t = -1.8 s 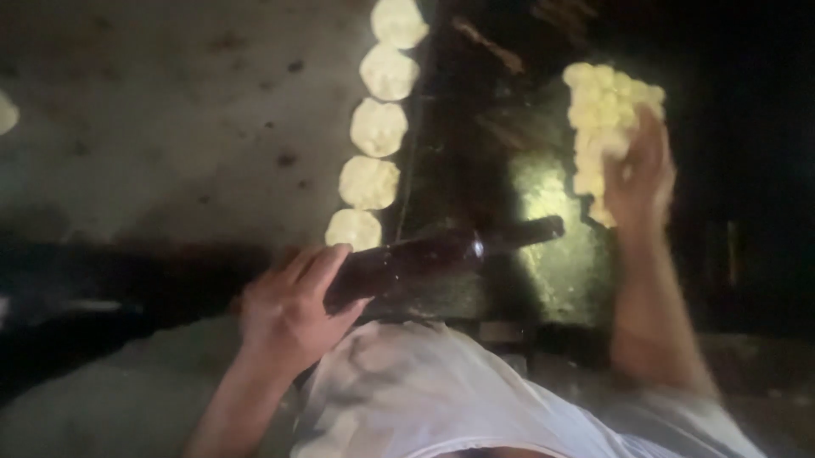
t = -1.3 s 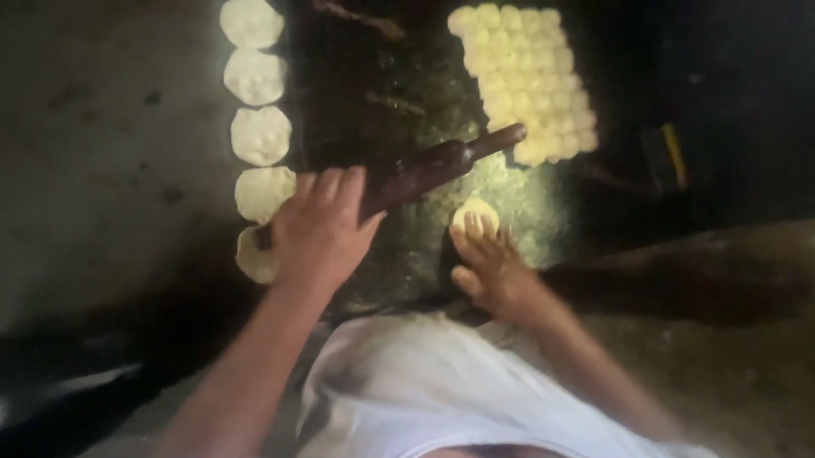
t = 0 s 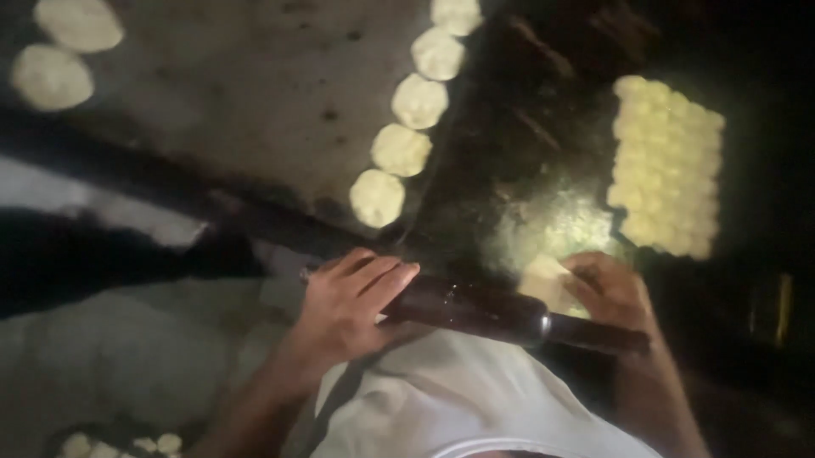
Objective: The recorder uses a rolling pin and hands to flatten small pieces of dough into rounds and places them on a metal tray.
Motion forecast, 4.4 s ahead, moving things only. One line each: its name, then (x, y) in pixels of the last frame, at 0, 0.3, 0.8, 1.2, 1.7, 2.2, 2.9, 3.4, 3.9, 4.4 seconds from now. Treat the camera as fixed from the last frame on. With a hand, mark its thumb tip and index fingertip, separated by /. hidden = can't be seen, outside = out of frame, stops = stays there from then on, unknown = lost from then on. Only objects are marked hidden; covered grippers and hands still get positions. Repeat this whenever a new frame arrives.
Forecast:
dark wooden rolling pin: (471, 309) (429, 312) (367, 280) (368, 261) (445, 220) (533, 235) (542, 269) (440, 304) (362, 300) (387, 270)
pale dough piece: (545, 280) (351, 148) (317, 176) (324, 176) stops
pale dough piece: hidden hidden hidden (620, 193) (574, 253) (565, 276) (570, 256) (512, 263) (355, 123) (352, 123)
left hand: (426, 326)/(416, 267) (366, 330)/(350, 281) (328, 317)/(299, 272) (330, 294)/(306, 245) (400, 245)/(396, 197) (508, 251)/(521, 207) (515, 272)/(542, 245) (389, 318)/(384, 264) (324, 334)/(295, 283) (344, 297)/(324, 249)
right hand: (566, 275)/(567, 263) (373, 184)/(355, 169) (311, 238)/(291, 179) (515, 198)/(526, 170) (582, 273)/(588, 238) (594, 301)/(586, 294) (600, 271)/(610, 248) (537, 257)/(540, 243) (388, 141)/(382, 122) (548, 168)/(554, 146)

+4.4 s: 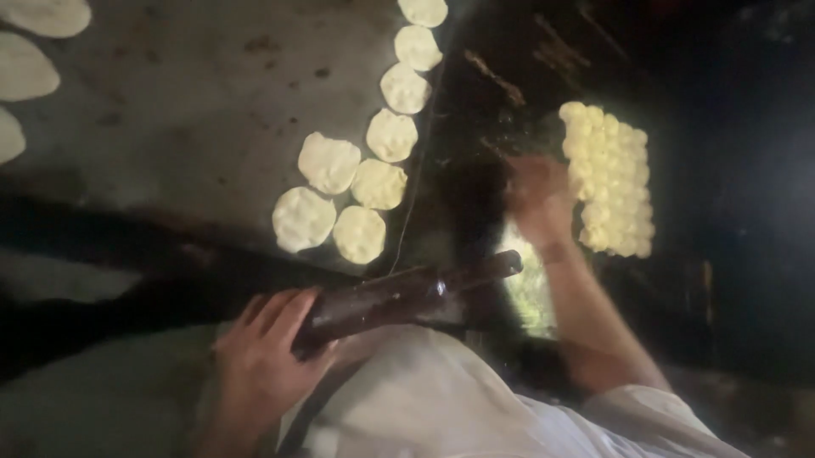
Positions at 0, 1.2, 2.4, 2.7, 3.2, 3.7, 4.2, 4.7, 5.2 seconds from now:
dark wooden rolling pin: (378, 303) (531, 228) (351, 325) (336, 317) (357, 299) (447, 235) (525, 261) (515, 267) (425, 313)
pale dough piece: (575, 183) (575, 183) (326, 94) (321, 99) (330, 98) stops
pale dough piece: hidden hidden hidden hidden hidden (545, 255) (558, 252) (548, 249) (499, 248)
left hand: (337, 335)/(313, 290) (529, 221)/(507, 196) (339, 362)/(292, 308) (307, 356)/(272, 307) (328, 335)/(297, 287) (411, 266)/(397, 217) (508, 266)/(505, 223) (490, 278)/(514, 245) (397, 342)/(375, 288)
right hand: (508, 184)/(511, 164) (610, 242)/(616, 233) (356, 122)/(353, 126) (315, 135)/(305, 95) (551, 169)/(558, 150) (538, 278)/(556, 230) (604, 277)/(606, 272) (564, 267)/(571, 250) (518, 239)/(518, 222)

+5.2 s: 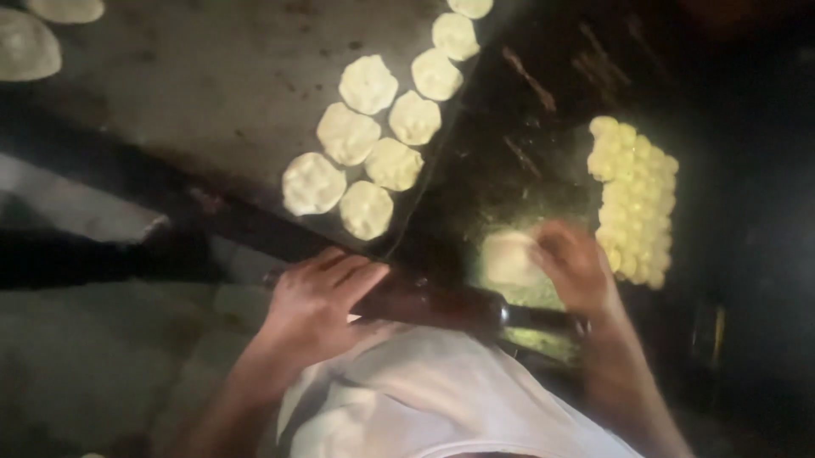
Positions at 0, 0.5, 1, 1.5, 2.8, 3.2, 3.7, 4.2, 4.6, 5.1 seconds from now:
dark wooden rolling pin: (427, 303) (339, 297) (388, 252) (478, 219) (533, 282) (472, 306) (370, 300) (389, 273) (457, 226) (534, 248)
pale dough piece: (512, 257) (391, 42) (395, 35) stops
pale dough piece: hidden hidden hidden (548, 243) (562, 274) (559, 303) outside outside stops
pale dough piece: hidden hidden hidden (611, 144) (611, 144) (611, 144) (596, 185) (579, 231) (564, 272) (586, 281)
left hand: (395, 327)/(383, 269) (303, 329)/(277, 281) (339, 276)/(330, 220) (427, 244)/(426, 192) (496, 287)/(531, 261) (411, 323)/(437, 268) (317, 327)/(315, 274) (332, 296)/(330, 236) (399, 248)/(406, 198) (499, 257)/(515, 214)
right hand: (532, 252)/(535, 235) (419, 78)/(406, 66) (636, 184)/(642, 165) (542, 248)/(555, 238) (587, 289)/(591, 273) (569, 301)/(570, 300) (420, 21)/outside (599, 159)/(619, 124) (579, 281)/(581, 271) (552, 330)/(551, 309)

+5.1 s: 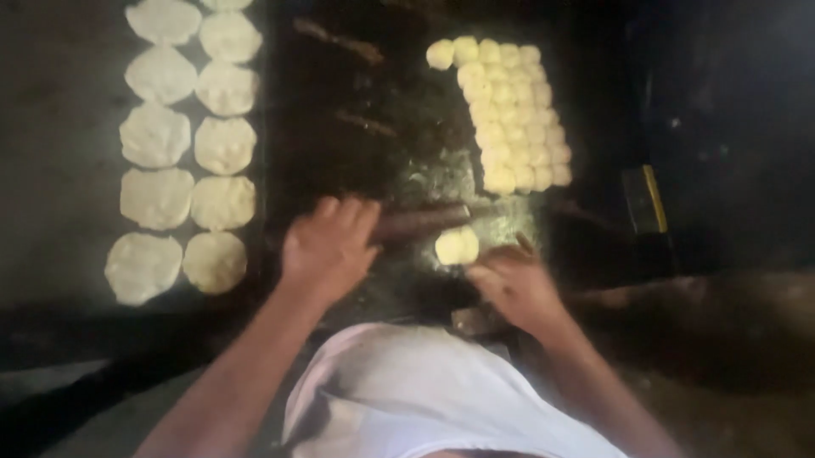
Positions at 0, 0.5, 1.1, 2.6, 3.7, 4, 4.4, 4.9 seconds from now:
dark wooden rolling pin: (405, 225) (433, 253) (320, 331) (225, 320) (416, 243) (411, 232) (391, 294) (264, 389)
pale dough piece: (456, 246) (456, 246) (440, 239) outside stops
pale dough piece: (441, 55) (441, 55) (441, 55) (441, 55) (441, 55) (441, 55) (432, 233) (295, 251)
left hand: (377, 250)/(370, 202) (413, 268)/(421, 218) (295, 370)/(268, 311) (197, 364)/(149, 319) (388, 259)/(380, 210) (406, 247)/(391, 197) (360, 309)/(378, 261) (237, 424)/(173, 392)
right hand: (469, 288)/(467, 265) (516, 254)/(514, 241) (470, 220)/(473, 207) (431, 53)/(432, 27) (508, 225)/(506, 218) (501, 220)/(505, 208) (431, 225)/(429, 204) (268, 256)/(251, 224)

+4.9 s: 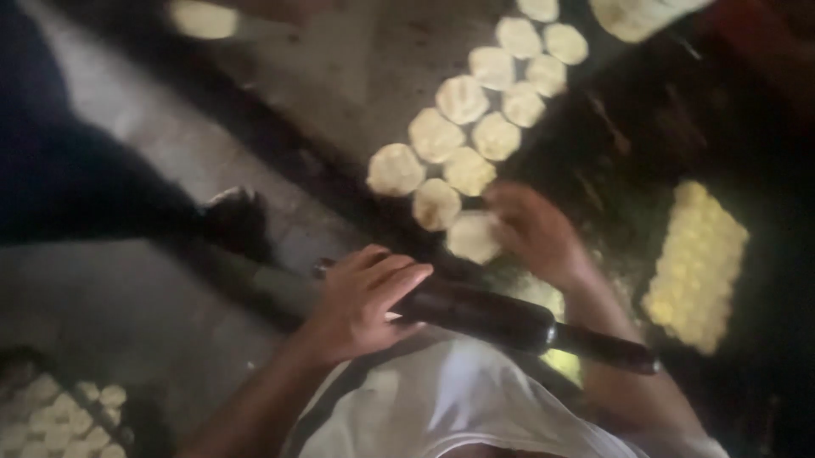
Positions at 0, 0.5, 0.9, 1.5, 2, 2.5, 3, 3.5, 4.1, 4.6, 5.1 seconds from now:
dark wooden rolling pin: (478, 313) (394, 299) (415, 267) (531, 255) (581, 291) (577, 324) (519, 323) (426, 293) (415, 271) (479, 248) (579, 260)
pale dough piece: (475, 237) (346, 145) (352, 140) stops
pale dough piece: hidden hidden hidden (675, 323) (657, 328) (657, 328) (589, 327) (389, 89) (391, 102) stops
pale dough piece: hidden hidden hidden hidden hidden hidden hidden hidden hidden (672, 281) (612, 319)
left hand: (423, 322)/(426, 266) (362, 328)/(342, 279) (382, 291)/(364, 240) (484, 266)/(497, 219) (558, 302)/(572, 263) (561, 320)/(589, 286) (467, 323)/(500, 285) (387, 312)/(373, 259) (365, 291)/(354, 242) (429, 254)/(441, 205) (531, 270)/(548, 226)
right hand: (491, 227)/(492, 197) (368, 169)/(358, 125) (485, 216)/(483, 188) (624, 338)/(635, 323) (613, 375)/(609, 354) (643, 362)/(643, 353) (592, 344)/(594, 330) (413, 126)/(407, 105) (416, 154)/(405, 135) (669, 298)/(672, 278) (589, 353)/(615, 327)

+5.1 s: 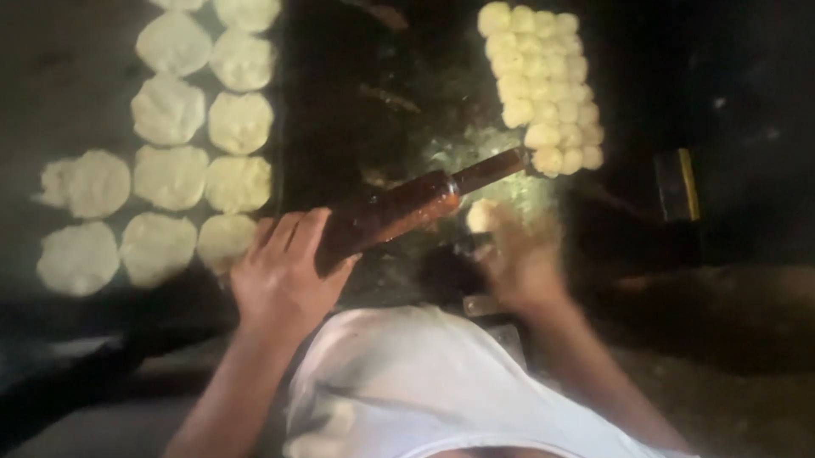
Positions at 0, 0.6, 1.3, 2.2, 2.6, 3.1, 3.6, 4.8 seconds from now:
dark wooden rolling pin: (386, 214) (461, 179) (351, 316) (78, 368) (147, 330) (313, 259) (435, 218) (180, 330)
pale dough piece: (481, 216) (487, 216) (476, 223) (62, 134) (82, 120) stops
pale dough piece: (517, 113) (517, 113) (517, 113) (517, 113) (517, 113) (507, 201) (473, 237) (249, 195)
left hand: (351, 256)/(326, 210) (451, 179)/(426, 147) (309, 358)/(294, 297) (69, 410)/(6, 363) (105, 370)/(53, 326) (274, 300)/(250, 252) (402, 233)/(395, 187) (140, 377)/(83, 326)
right hand: (489, 253)/(496, 214) (553, 165)/(556, 162) (497, 231)/(496, 215) (105, 153)/(95, 115) (383, 123)/(379, 96) (505, 208)/(514, 178) (501, 265)/(494, 241) (267, 173)/(260, 153)

